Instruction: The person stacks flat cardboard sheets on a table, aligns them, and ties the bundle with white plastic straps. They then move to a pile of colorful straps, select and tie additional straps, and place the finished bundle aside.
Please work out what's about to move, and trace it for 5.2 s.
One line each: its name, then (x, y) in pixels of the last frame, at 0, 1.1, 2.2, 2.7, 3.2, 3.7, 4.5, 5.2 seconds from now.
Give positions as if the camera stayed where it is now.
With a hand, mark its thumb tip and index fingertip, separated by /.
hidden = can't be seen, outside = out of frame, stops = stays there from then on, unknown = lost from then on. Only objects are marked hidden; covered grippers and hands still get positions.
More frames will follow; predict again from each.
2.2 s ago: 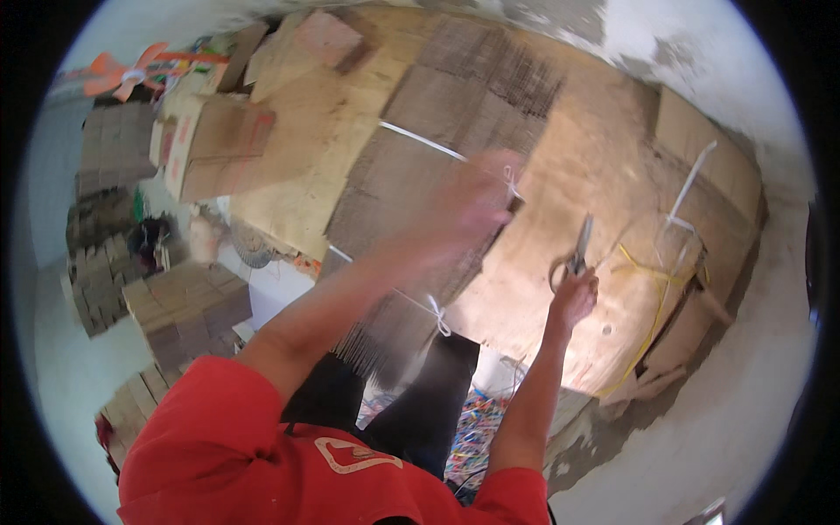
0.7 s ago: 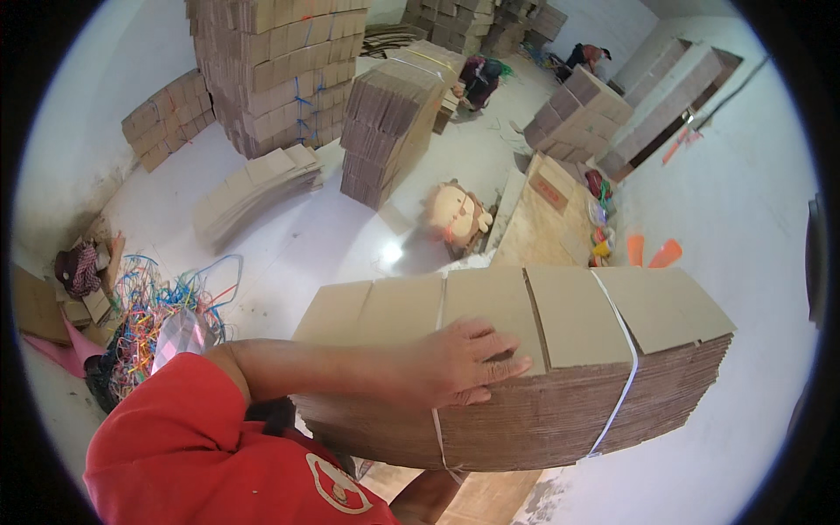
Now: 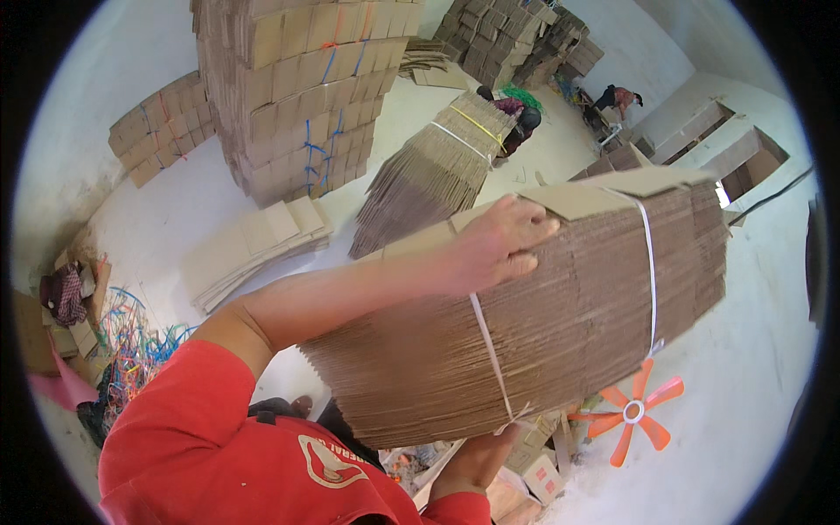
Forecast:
tied bundle of flat cardboard: (525, 315) (471, 264) (468, 266) (480, 227) (480, 227) (480, 227) hidden hidden
left hand: (526, 268)/(556, 225) (426, 193)/(428, 193) (277, 315)/(264, 301) outside outside outside (199, 523)/(205, 521) (158, 474)/(161, 475)
right hand: (517, 350)/(513, 346) (514, 323)/(510, 322) (503, 352)/(501, 352) (451, 417)/(450, 420) (358, 368)/(363, 366) (302, 363)/(311, 366) (129, 361)/(135, 359) (136, 389)/(135, 387)

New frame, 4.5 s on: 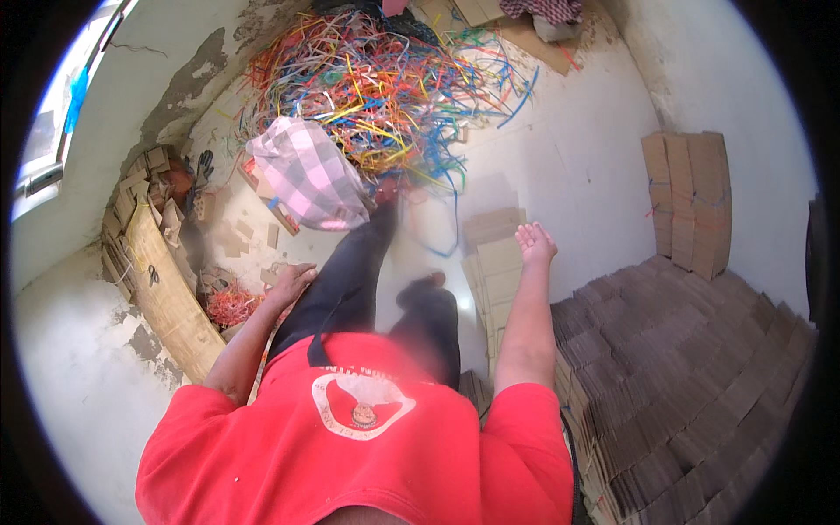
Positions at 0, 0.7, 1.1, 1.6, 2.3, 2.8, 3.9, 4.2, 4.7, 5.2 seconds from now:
white plastic strap: hidden hidden hidden (493, 133) (474, 119) (522, 170) (446, 149) (465, 138) (474, 111) (444, 96)
white plastic strap: hidden hidden hidden hidden hidden hidden (505, 38) (488, 33) (504, 80) (504, 57)
left hand: (315, 274)/(317, 270) (385, 230)/(381, 219) (411, 219)/(406, 208) (433, 174)/(428, 153) (380, 161)/(385, 155) (266, 136)/(268, 135) (499, 154)/(491, 150) (492, 154)/(494, 153) (468, 122)/(468, 129) (490, 84)/(495, 90)
right hand: (537, 225)/(535, 225) (487, 137)/(489, 131) (469, 131)/(474, 120) (490, 134)/(487, 136) (565, 94)/(564, 95) (637, 138)/(637, 139) (503, 48)/(505, 44) (516, 44)/(516, 44) (518, 87)/(515, 88) (526, 72)/(522, 73)

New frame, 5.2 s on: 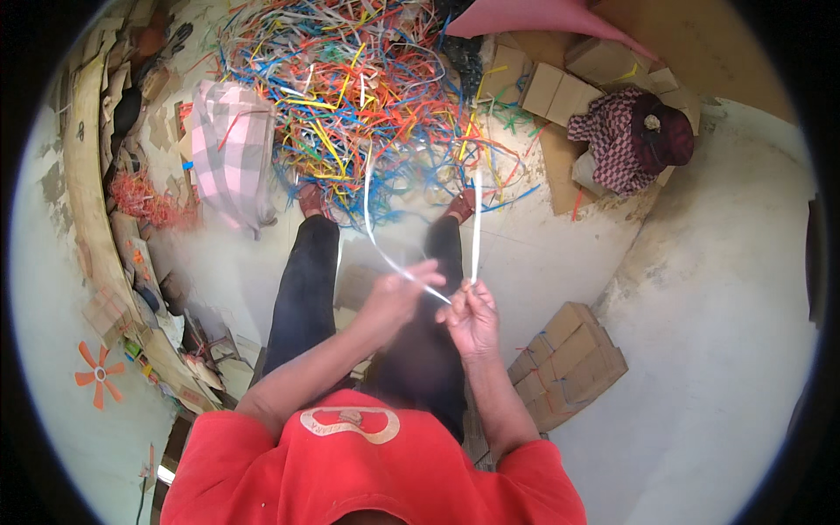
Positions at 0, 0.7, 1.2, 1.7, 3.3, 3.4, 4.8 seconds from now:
white plastic strap: (371, 236) (302, 256) (188, 256) (183, 256) (169, 279) (171, 277) (276, 241)
white plastic strap: (475, 243) (370, 277) (350, 264) (357, 263) (243, 330) (241, 319) (262, 242)
left hand: (420, 273)/(428, 267) (210, 248)/(220, 246) (202, 250)/(203, 240) (199, 243)/(202, 236) (105, 366)/(108, 366) (111, 360)/(114, 359) (246, 297)/(252, 303)
right hand: (473, 283)/(469, 280) (524, 272)/(519, 271) (549, 268)/(550, 266) (563, 293)/(561, 294) (541, 278)/(536, 280) (541, 273)/(536, 276) (410, 90)/(413, 87)

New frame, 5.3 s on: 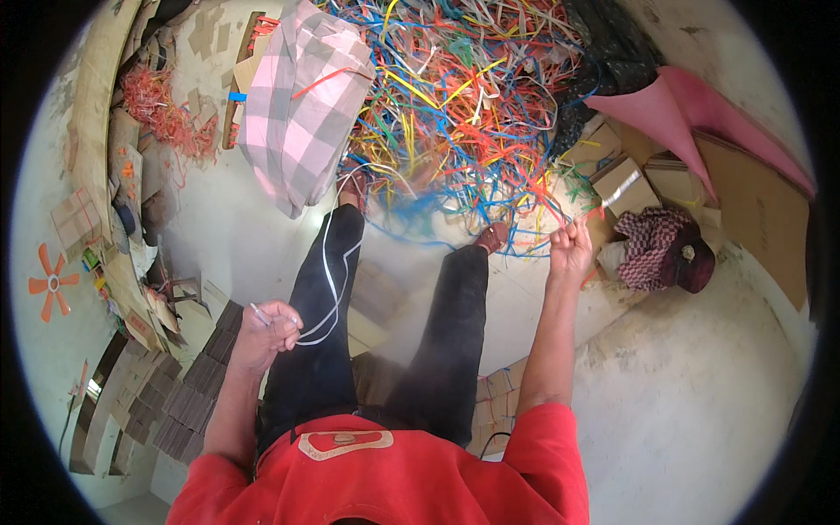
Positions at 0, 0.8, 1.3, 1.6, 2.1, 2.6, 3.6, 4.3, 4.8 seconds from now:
white plastic strap: (346, 266) (350, 271) (350, 263) (351, 255) (356, 241) (340, 295) (367, 248) (372, 223) (443, 152)
white plastic strap: (325, 260) (319, 275) (319, 262) (316, 255) (319, 236) (314, 228) (326, 229) (377, 220) (447, 149)
thin red strap with white end: (577, 219) (556, 304) (527, 282) (516, 256) hidden hidden hidden hidden hidden
tangled bunch of colorful straps: hidden hidden hidden hidden (526, 75) (537, 73) (506, 126) (476, 158) (485, 159)
left hand: (293, 321)/(295, 324) (307, 322)/(309, 324) (309, 316)/(307, 319) (311, 309)/(312, 313) (319, 297)/(319, 303) (320, 291)/(322, 296) (334, 291)/(335, 294) (395, 227)/(391, 226) (448, 169)/(446, 170)
right hand: (582, 219)/(578, 220) (555, 304)/(552, 306) (543, 284)/(541, 286) (533, 238)/(533, 243) (500, 95)/(513, 82) (544, 86)/(551, 75) (516, 174)/(516, 166) (452, 210)/(460, 190) (452, 195)/(455, 179)

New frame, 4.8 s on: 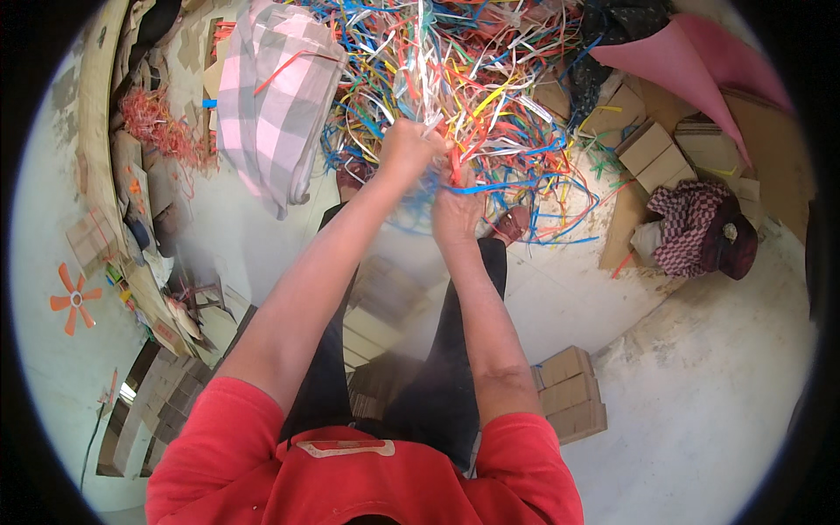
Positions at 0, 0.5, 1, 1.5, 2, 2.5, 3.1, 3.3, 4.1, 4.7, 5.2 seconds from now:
white plastic strap: (430, 127) (406, 195) (351, 238) (342, 256) (339, 262) (353, 255) (342, 234) (305, 204) (301, 222) (317, 237) (275, 275)
white plastic strap: (434, 123) (423, 195) (371, 240) (368, 255) (393, 234) (394, 251) (390, 244) (326, 199) (341, 228) (340, 245) (288, 296)
tangled bunch of colorful straps: (453, 118) (470, 125) (436, 88) stops
red plastic strap: hidden (413, 157) (387, 202) (367, 198) (366, 199) (367, 186) (384, 198) (487, 199) (511, 215) hidden hidden
long red plastic strap: hidden hidden hidden hidden hidden hidden hidden hidden hidden (508, 55) (552, 31)
left hand: (438, 147)/(436, 148) (389, 132)/(390, 130) (308, 183)/(307, 185) (303, 211)/(304, 204) (326, 205)/(322, 200) (327, 198)/(325, 190) (316, 181)/(316, 187) (248, 168)/(254, 172) (230, 196)/(252, 195) (263, 213)/(290, 217) (228, 248)/(255, 234)
right hand: (449, 177)/(448, 157) (466, 190)/(464, 181) (461, 194)/(469, 168) (465, 176)/(450, 183) (437, 163)/(418, 155) (469, 165)/(449, 132) (450, 191)/(442, 180) (545, 197)/(540, 182) (552, 155)/(548, 160) (492, 62)/(496, 62) (560, 71)/(554, 76)

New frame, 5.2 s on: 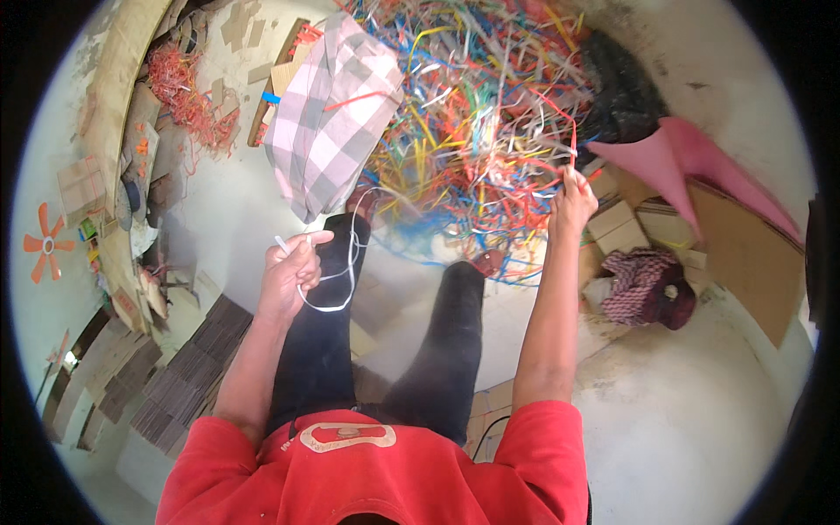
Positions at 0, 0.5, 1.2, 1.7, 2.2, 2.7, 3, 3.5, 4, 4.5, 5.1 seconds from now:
white plastic strap: (341, 273) (172, 330) (107, 390) (119, 411) (105, 410) hidden hidden hidden (118, 394) (127, 407) (133, 415)
white plastic strap: (349, 291) (183, 354) (130, 399) (121, 413) (105, 411) hidden hidden hidden (113, 395) (115, 396) (117, 406)
long red plastic strap: (572, 138) (686, 327) (432, 481) (101, 382) (107, 364) (104, 391) (92, 380) (105, 392) (108, 394) stops
left hand: (305, 242)/(325, 234) (127, 296)/(138, 291) (80, 417)/(81, 406) (80, 398)/(75, 366) (85, 401)/(89, 397) (101, 397)/(105, 394) (121, 409)/(120, 403) (108, 400)/(110, 395) (116, 395)/(118, 391) (119, 403)/(119, 399) (120, 409)/(120, 404)
right hand: (568, 168)/(563, 169) (739, 296)/(719, 326) outside (70, 363)/(80, 374) (97, 358)/(97, 356) (103, 392)/(107, 393) (99, 386)/(100, 386) (108, 396)/(109, 396) (109, 400)/(111, 397) (109, 391)/(112, 389) (114, 397)/(115, 393)

